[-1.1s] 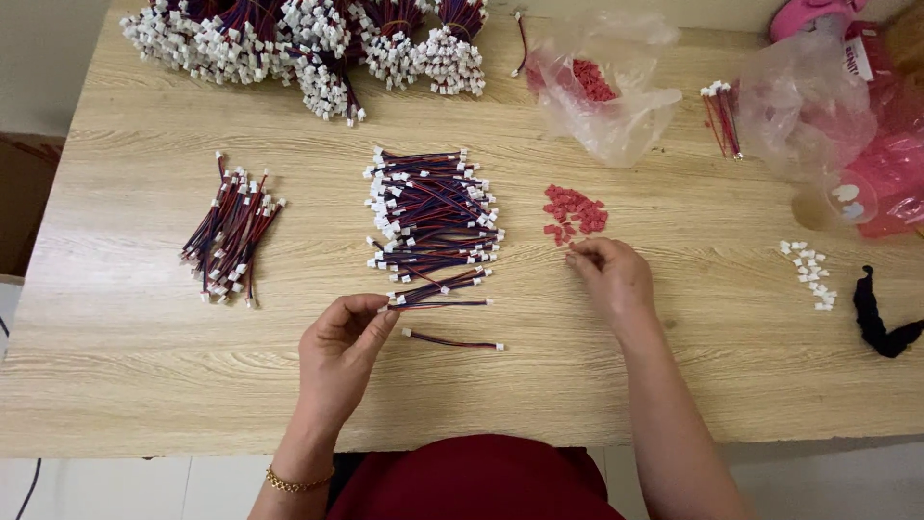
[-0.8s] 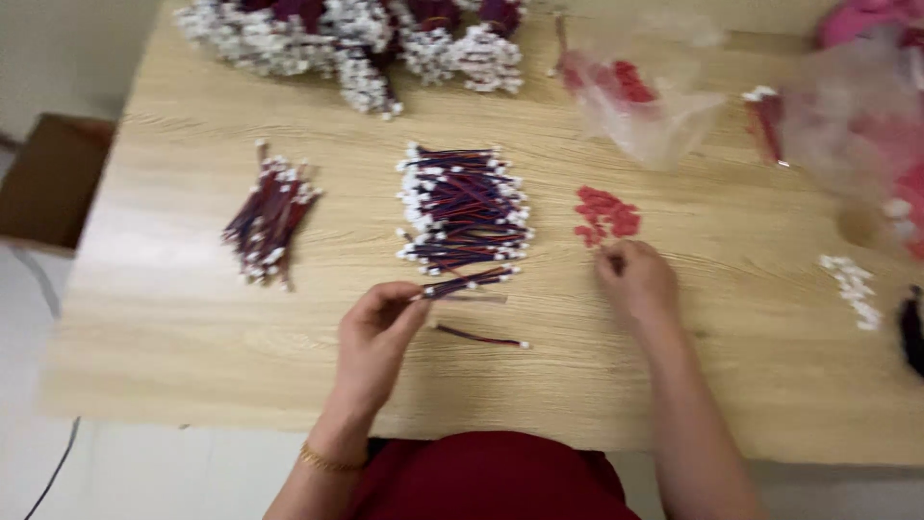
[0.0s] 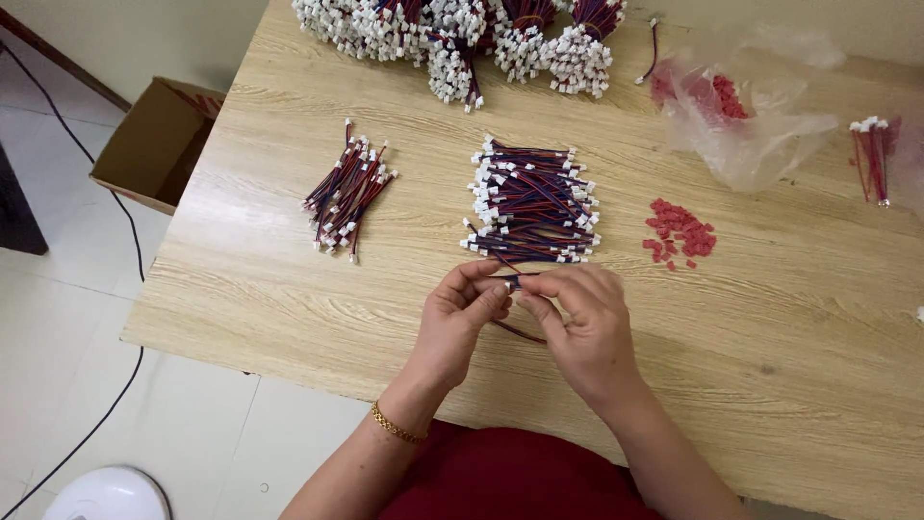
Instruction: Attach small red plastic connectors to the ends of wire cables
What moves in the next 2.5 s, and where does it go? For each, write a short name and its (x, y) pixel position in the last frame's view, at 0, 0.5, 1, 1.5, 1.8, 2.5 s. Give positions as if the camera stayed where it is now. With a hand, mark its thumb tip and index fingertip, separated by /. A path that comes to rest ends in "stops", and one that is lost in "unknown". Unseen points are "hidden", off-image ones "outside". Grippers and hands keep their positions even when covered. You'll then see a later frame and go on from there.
red and blue wire cable with white plugs: (540, 295) (544, 297) (544, 303) (531, 324) (525, 318) (527, 337)
left hand: (502, 289)/(497, 267) (508, 294)/(505, 271) (506, 297)/(502, 272) (502, 330)/(501, 309) (451, 248)/(455, 233) (488, 249)/(487, 235)
right hand: (520, 291)/(520, 281) (517, 300)/(521, 289) (518, 304)/(512, 290) (504, 331)/(503, 323) (506, 327)/(499, 319) (683, 270)/(690, 268)

